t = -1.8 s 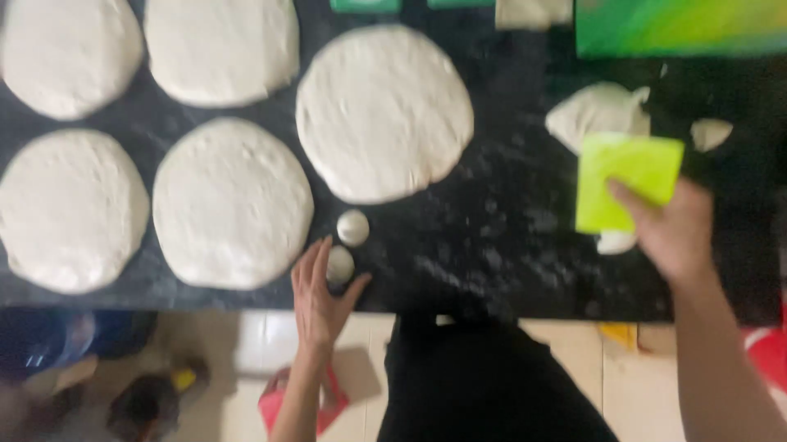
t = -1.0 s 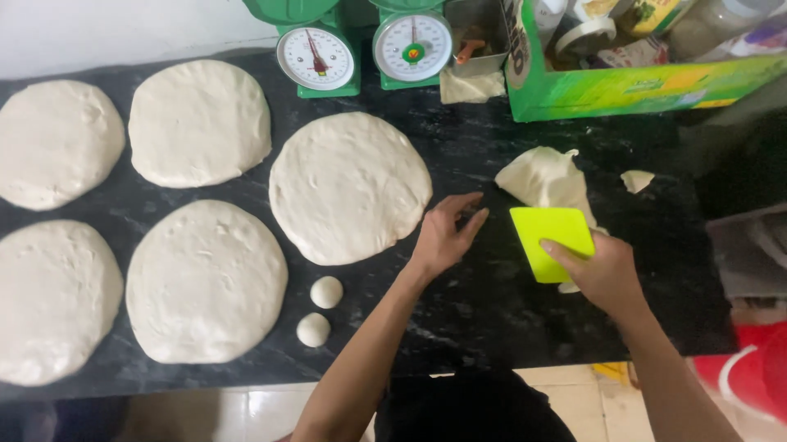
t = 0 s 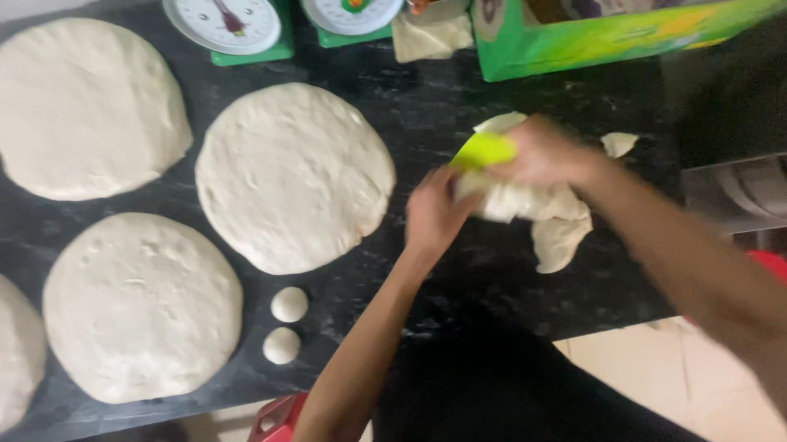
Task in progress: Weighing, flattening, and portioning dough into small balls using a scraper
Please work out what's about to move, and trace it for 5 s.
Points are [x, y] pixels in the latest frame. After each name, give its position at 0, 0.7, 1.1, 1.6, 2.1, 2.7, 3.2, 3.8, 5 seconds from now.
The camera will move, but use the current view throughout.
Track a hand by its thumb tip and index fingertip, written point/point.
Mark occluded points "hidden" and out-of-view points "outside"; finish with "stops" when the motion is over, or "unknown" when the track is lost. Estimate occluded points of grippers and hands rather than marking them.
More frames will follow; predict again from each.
lime green dough scraper: [483, 152] [485, 236] [459, 242] [516, 246] [495, 240] [499, 228] [490, 234] [447, 262] [434, 261]
ragged strip of dough: [535, 203] [545, 202] [545, 187] stops
small dough ball: hidden [458, 244] hidden hidden hidden hidden hidden [416, 279] hidden
left hand: [483, 199]/[465, 172] [468, 253]/[461, 224] [441, 254]/[431, 247] [474, 288]/[459, 289] [449, 315]/[444, 314] [451, 245]/[445, 252] [438, 289]/[428, 292] [432, 306]/[413, 272] [368, 287]/[366, 299]
right hand: [492, 172]/[503, 161] [487, 236]/[504, 238] [456, 250]/[467, 232] [511, 236]/[531, 237] [495, 244]/[516, 240] [485, 232]/[506, 226] [476, 232]/[497, 230] [441, 258]/[460, 257] [422, 262]/[442, 251]

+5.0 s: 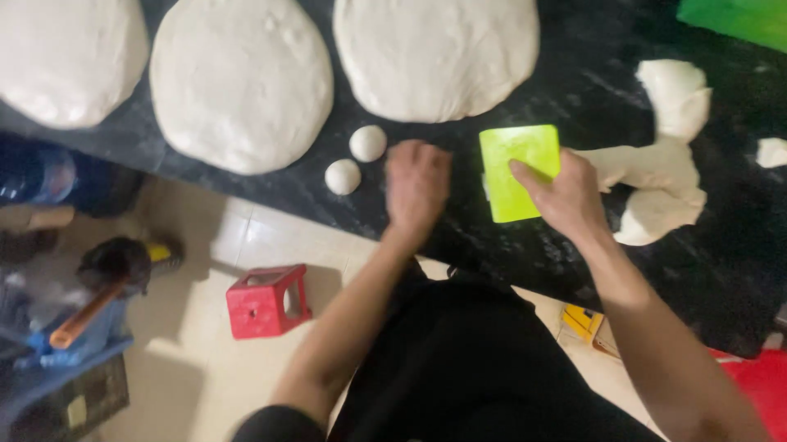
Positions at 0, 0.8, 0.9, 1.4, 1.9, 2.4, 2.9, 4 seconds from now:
lime green dough scraper: [520, 171] [621, 144] [673, 150] [611, 170] [604, 183] [613, 177] [631, 173] [600, 169]
small dough ball: hidden hidden hidden [589, 174] [497, 208] [505, 181] [512, 154] [475, 181]
left hand: [444, 164]/[434, 176] [303, 168]/[300, 150] [415, 150]/[412, 129] [589, 189]/[596, 154] [500, 225]/[497, 215] [523, 225]/[510, 216] [531, 163]/[516, 153] [482, 189]/[477, 151]
right hand: [510, 164]/[532, 166] [615, 139]/[630, 130] [657, 147]/[670, 139] [614, 161]/[624, 172] [594, 173]/[610, 183] [603, 161]/[622, 179] [623, 159]/[642, 182] [596, 160]/[608, 166]

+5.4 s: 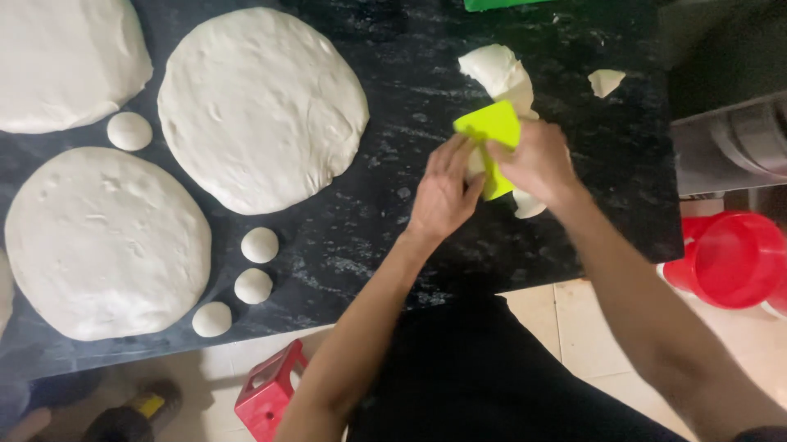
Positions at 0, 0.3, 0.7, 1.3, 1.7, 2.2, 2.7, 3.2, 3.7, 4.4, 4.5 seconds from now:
lime green dough scraper: [491, 144] [497, 147] [536, 150] [523, 165] [494, 147] [506, 170] [507, 167] [566, 121] [448, 165] [484, 209] [472, 202]
ragged strip of dough: [513, 98] [513, 98] [513, 98] [513, 98] [513, 98] [513, 98] [513, 98] [513, 98] [513, 198] [475, 212] [475, 212]
small dough ball: [475, 163] [460, 167] [440, 172] [411, 180] [427, 167] [423, 189] [420, 211] [324, 216] stops
left hand: [485, 179]/[472, 144] [459, 199]/[455, 182] [471, 164]/[450, 163] [431, 172]/[419, 174] [444, 170]/[435, 170] [460, 153]/[445, 155] [435, 216]/[422, 207] [414, 206]/[405, 181] [478, 212]/[463, 183] [467, 221]/[464, 194] [462, 222]/[460, 197]
right hand: [484, 150]/[501, 148] [485, 142]/[508, 143] [525, 144]/[552, 154] [514, 153]/[539, 161] [504, 141]/[516, 135] [506, 165]/[523, 164] [505, 164]/[515, 155] [564, 129]/[583, 106] [463, 179]/[476, 167] [482, 205]/[500, 206] [470, 201]/[486, 201]

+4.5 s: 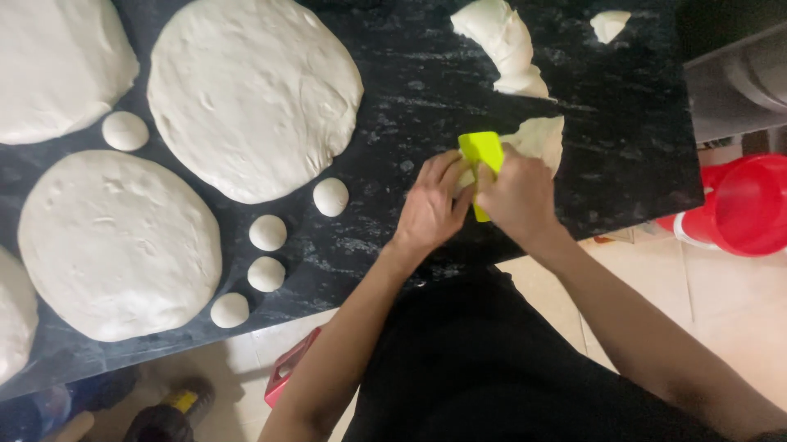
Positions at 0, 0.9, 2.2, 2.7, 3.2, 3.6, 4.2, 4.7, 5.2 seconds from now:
lime green dough scraper: [482, 168] [522, 162] [519, 135] [530, 129] [531, 156] [521, 119] [547, 144] [526, 160] [496, 172]
small dough ball: [465, 179] [415, 178] hidden [329, 244] [321, 238] stops
small dough ball: hidden hidden hidden hidden [494, 161] [470, 160] [434, 158] [475, 170] [471, 175]
left hand: [473, 190]/[469, 164] [437, 169]/[419, 164] [460, 173]/[446, 174] [359, 246]/[318, 221] [508, 163]/[505, 139] [484, 188]/[478, 170] [453, 143]/[438, 141] [493, 189]/[488, 149] [481, 180]/[477, 159]
right hand: [480, 168]/[496, 166] [516, 156]/[540, 162] [501, 132]/[524, 119] [520, 123]/[528, 112] [525, 138]/[547, 150] [511, 120]/[538, 114] [541, 127]/[567, 138] [524, 154]/[543, 148] [495, 168]/[514, 153]

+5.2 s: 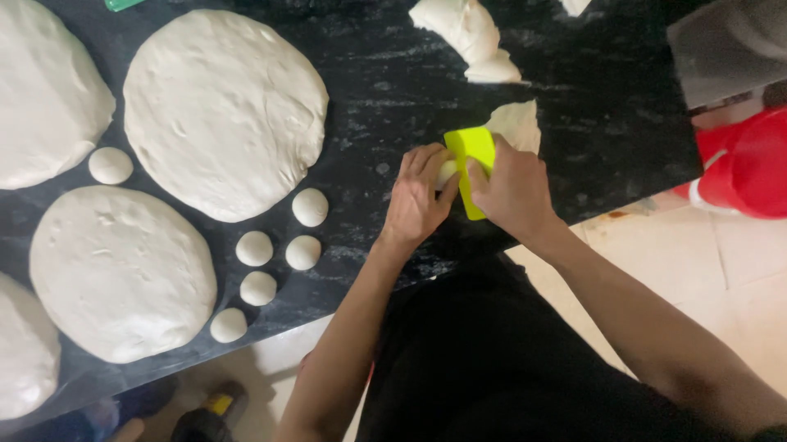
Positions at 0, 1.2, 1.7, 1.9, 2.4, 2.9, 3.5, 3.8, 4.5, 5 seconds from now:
lime green dough scraper: [472, 167] [490, 137] outside outside [420, 50] [443, 154] [473, 110] [473, 133] [463, 145] [484, 145]
ragged strip of dough: [515, 126] [515, 126] [515, 126] [515, 126] [474, 135] [490, 111] [435, 152] stops
small dough ball: [446, 173] hidden [360, 7] [357, 16] stops
small dough ball: hidden hidden hidden hidden hidden [422, 168] hidden hidden hidden [386, 194]
left hand: [456, 177]/[450, 157] [427, 139]/[417, 143] [378, 18]/outside [457, 18]/outside [442, 174]/[404, 151] [435, 175]/[416, 144] [406, 189]/[396, 186] [423, 219]/[416, 217] [426, 201]/[416, 199] [406, 192]/[372, 153]
right hand: [469, 163]/[489, 145] [477, 121]/[507, 129] outside/[579, 4] outside [431, 78]/[443, 72] [435, 144]/[458, 142] [462, 100]/[487, 103] [461, 123]/[482, 122] [454, 136]/[472, 132] [469, 137]/[497, 136]

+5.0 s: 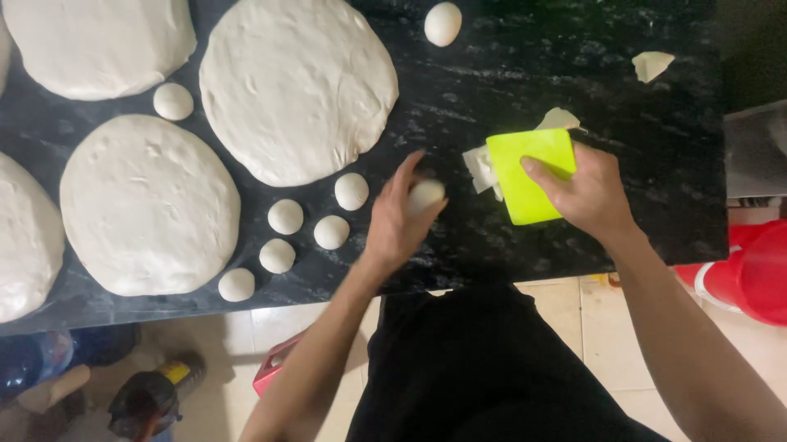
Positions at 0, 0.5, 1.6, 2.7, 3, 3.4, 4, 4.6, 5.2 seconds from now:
lime green dough scraper: [531, 174] [522, 161] [551, 151] [527, 156] [535, 165] [594, 160] [566, 92] [523, 191] [497, 161]
ragged strip of dough: [482, 169] [490, 165] [536, 154] [536, 154] [536, 154] [536, 154] [565, 164] [491, 198] hidden
small dough ball: [425, 196] [445, 85] stops
small dough ball: hidden hidden hidden hidden hidden [439, 136] [424, 133] stops
left hand: [447, 199]/[427, 153] [488, 163]/[485, 138] [462, 205]/[449, 206] [477, 161]/[464, 162] [456, 141]/[441, 151] [453, 147]/[442, 118] [519, 168]/[523, 141] [483, 208]/[473, 167] [462, 219]/[459, 205]
right hand: [520, 162]/[545, 169] [516, 149]/[542, 163] [538, 135]/[562, 154] [524, 149]/[541, 145] [536, 148]/[553, 158] [588, 152]/[610, 155] [557, 102]/[584, 100] [515, 182]/[539, 183] [497, 162]/[513, 158]

